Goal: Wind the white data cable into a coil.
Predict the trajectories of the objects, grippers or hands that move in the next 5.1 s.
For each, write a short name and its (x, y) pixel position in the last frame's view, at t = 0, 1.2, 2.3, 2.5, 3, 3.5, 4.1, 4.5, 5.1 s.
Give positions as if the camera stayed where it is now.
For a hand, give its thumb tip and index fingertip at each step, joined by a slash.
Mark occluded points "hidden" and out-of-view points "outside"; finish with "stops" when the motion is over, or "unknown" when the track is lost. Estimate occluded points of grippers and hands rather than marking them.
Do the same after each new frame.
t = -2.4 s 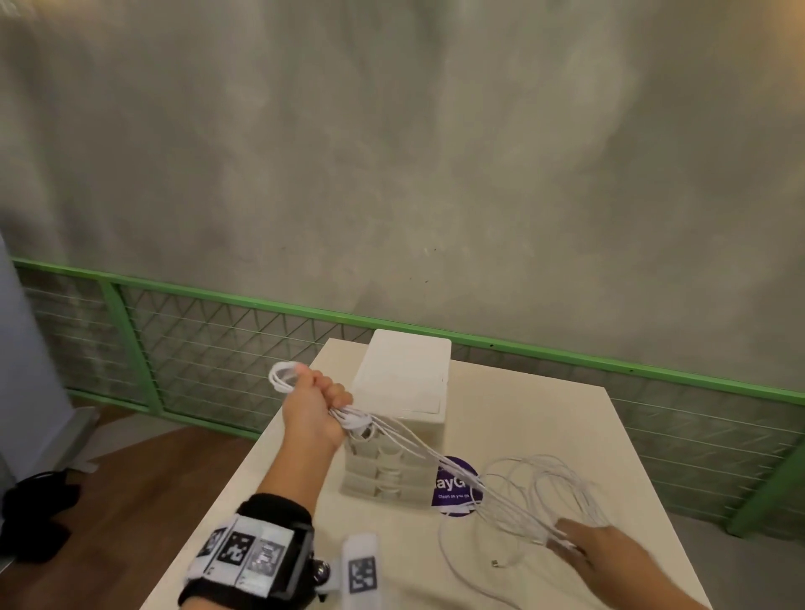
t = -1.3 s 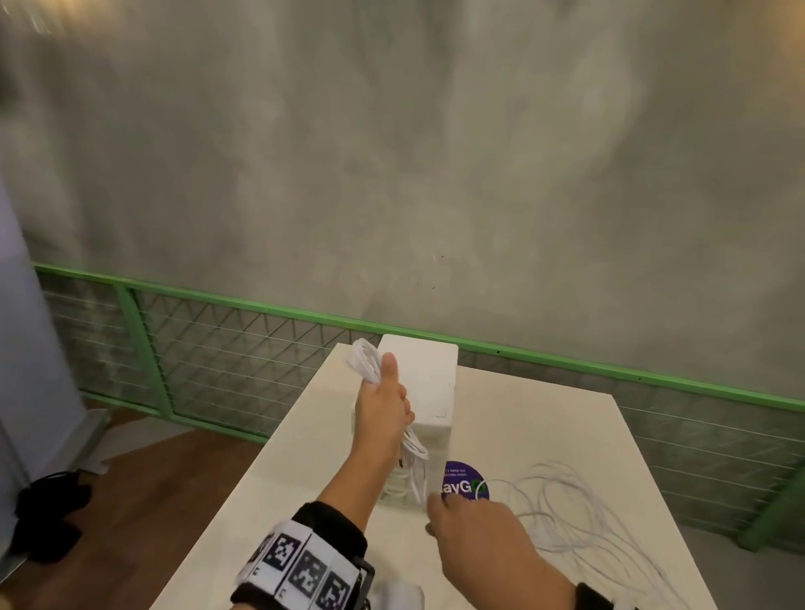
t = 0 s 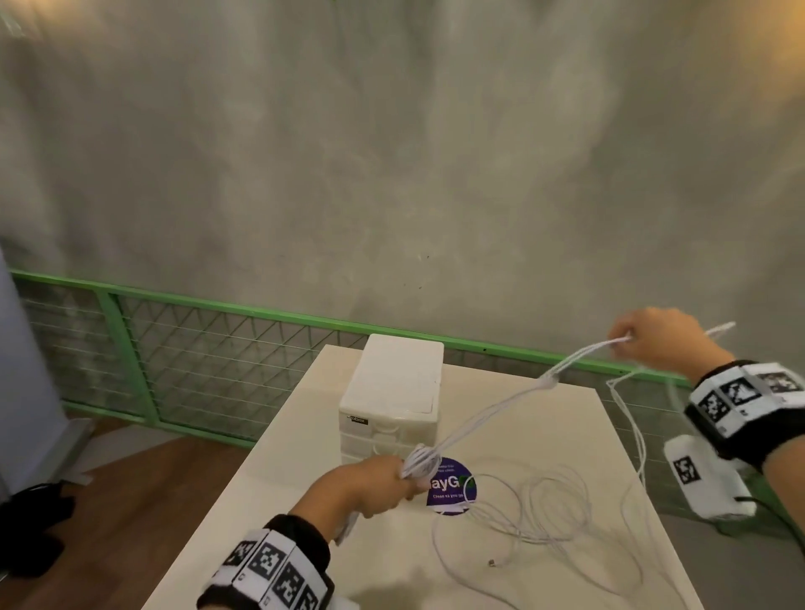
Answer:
white data cable: (421, 463) (431, 494) (441, 451) (443, 449) (440, 444) (428, 480) (428, 462) (440, 454) (404, 449)
left hand: (430, 479)/(412, 502) (437, 522)/(412, 532) (454, 450)/(446, 480) (465, 452)/(461, 473) (463, 441)/(459, 456) (441, 427)/(470, 445) (412, 413)/(444, 410) (443, 416)/(460, 446) (376, 395)/(377, 411)
right hand: (614, 351)/(610, 346) (449, 435)/(447, 444) (471, 425)/(462, 453) (480, 421)/(474, 457) (472, 411)/(452, 420) (437, 453)/(432, 416) (404, 487)/(433, 459) (433, 492)/(428, 508) (446, 504)/(452, 493)

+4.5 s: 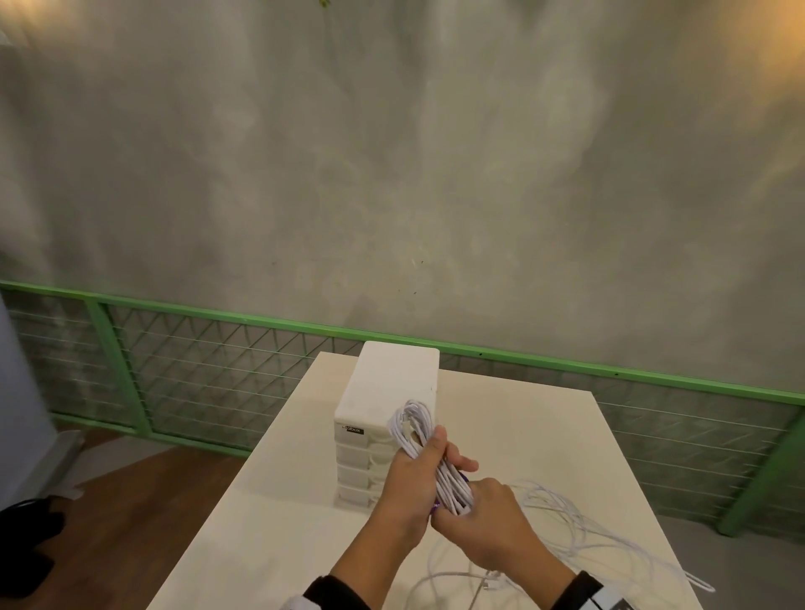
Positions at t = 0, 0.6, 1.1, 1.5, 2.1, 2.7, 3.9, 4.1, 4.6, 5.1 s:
white data cable: (438, 465) (400, 460) (318, 406) (365, 420) (340, 388) (411, 533) (438, 474) (428, 504) (432, 538) (422, 504)
left hand: (440, 426)/(458, 457) (372, 405)/(372, 422) (274, 353)/(281, 370) (325, 357)/(336, 372) (351, 366)/(364, 386) (418, 409)/(469, 471) (451, 446)/(454, 489) (461, 463)/(465, 497) (484, 500)/(492, 504) (438, 444)/(440, 450)
right hand: (430, 505)/(426, 522) (444, 516)/(450, 505) (592, 537)/(607, 554) (448, 504)/(452, 427) (384, 577)/(400, 534) (423, 487)/(427, 475) (489, 416)/(484, 434) (426, 417)/(439, 439) (423, 416)/(458, 456) (441, 396)/(443, 431)

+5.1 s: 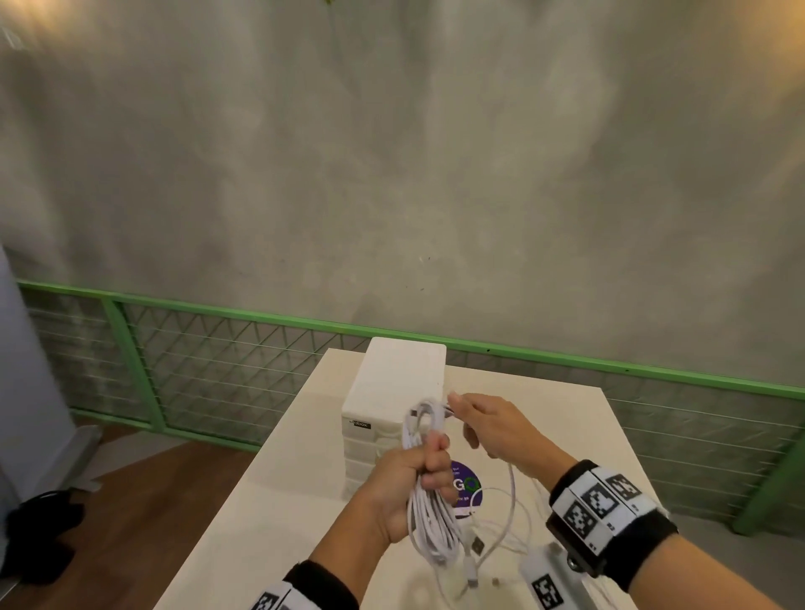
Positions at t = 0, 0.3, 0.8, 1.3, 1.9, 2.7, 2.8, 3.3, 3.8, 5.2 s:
white data cable: (428, 497) (416, 486) (413, 487) (383, 436) (323, 406) (369, 420) (371, 416) (402, 402) (431, 501) (463, 522)
left hand: (443, 438)/(445, 443) (412, 420)/(422, 436) (426, 424)/(425, 444) (365, 387)/(379, 400) (283, 356)/(294, 366) (339, 369)/(355, 370) (338, 366)/(354, 371) (418, 379)/(430, 416) (400, 392)/(460, 473) (505, 496)/(510, 498)
right hand: (447, 390)/(449, 425) (444, 438)/(426, 437) (444, 498)/(414, 462) (474, 448)/(456, 449) (620, 509)/(625, 452) (452, 448)/(436, 433) (447, 467)/(446, 472) (412, 479)/(423, 484) (425, 445)/(416, 416) (450, 419)/(480, 430)

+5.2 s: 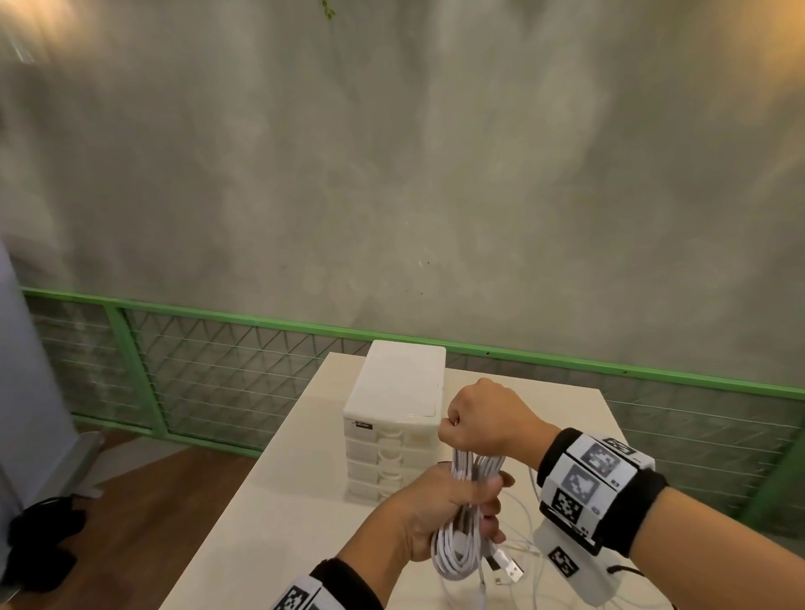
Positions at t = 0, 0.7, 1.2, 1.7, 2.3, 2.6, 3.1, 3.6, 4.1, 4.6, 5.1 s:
white data cable: (463, 516) (443, 476) (421, 461) (365, 429) (307, 400) (293, 398) (348, 407) (375, 418) (424, 470) (463, 491) (381, 452)
left hand: (503, 490)/(508, 492) (463, 451)/(472, 470) (443, 456)/(457, 451) (363, 401)/(376, 396) (292, 367)/(296, 366) (271, 365)/(283, 366) (335, 374)/(344, 376) (355, 380)/(366, 381) (408, 403)/(457, 437) (480, 522)/(471, 509) (373, 475)/(369, 463)
right hand: (449, 417)/(478, 427) (474, 388)/(469, 409) (437, 429)/(431, 417) (459, 473)/(442, 465) (658, 450)/(654, 463) (601, 459)/(633, 415) (438, 432)/(421, 429) (411, 578)/(427, 499) (409, 474)/(413, 461) (466, 445)/(459, 425) (585, 320)/(586, 304)

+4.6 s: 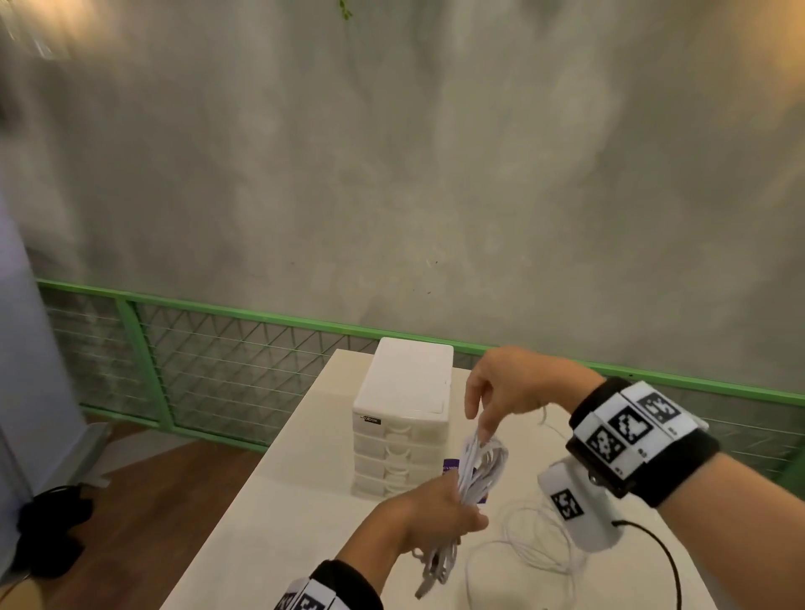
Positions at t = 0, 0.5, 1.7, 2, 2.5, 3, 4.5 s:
white data cable: (472, 484) (391, 446) (461, 465) (443, 460) (426, 476) (423, 475) (388, 433)
left hand: (488, 516)/(479, 503) (382, 469)/(377, 456) (451, 480)/(446, 476) (456, 467)/(450, 486) (441, 446)/(456, 454) (438, 446)/(454, 445) (389, 390)/(401, 398)
right hand: (476, 440)/(469, 420) (595, 320)/(596, 304) (482, 413)/(489, 425) (491, 411)/(485, 429) (453, 470)/(436, 437) (447, 486)/(425, 442) (455, 439)/(445, 455)

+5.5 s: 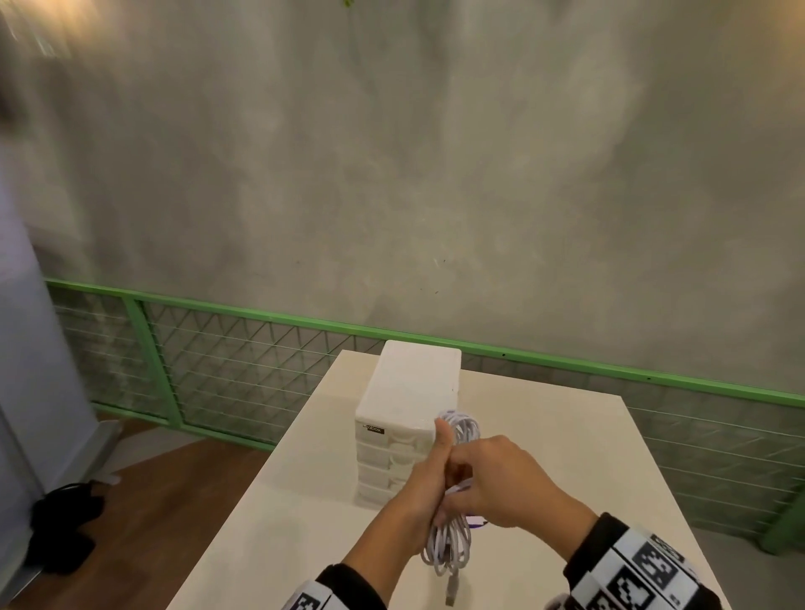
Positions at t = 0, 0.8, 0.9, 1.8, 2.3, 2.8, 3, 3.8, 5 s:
white data cable: (450, 509) (414, 461) (394, 461) (408, 434) (434, 464) (426, 453) (409, 465) (427, 477) (373, 409)
left hand: (448, 417)/(496, 466) (410, 477)/(409, 469) (386, 472)/(386, 470) (408, 459)/(411, 465) (422, 484)/(420, 490) (440, 471)/(437, 476) (438, 462)/(432, 466) (453, 448)/(464, 458) (356, 363)/(367, 376)
right hand: (433, 515)/(445, 489) (577, 368)/(579, 351) (606, 355)/(606, 344) (453, 445)/(447, 359) (440, 381)/(449, 383) (481, 376)/(488, 401) (486, 393)/(471, 398) (465, 410)/(456, 420) (458, 565)/(454, 547)

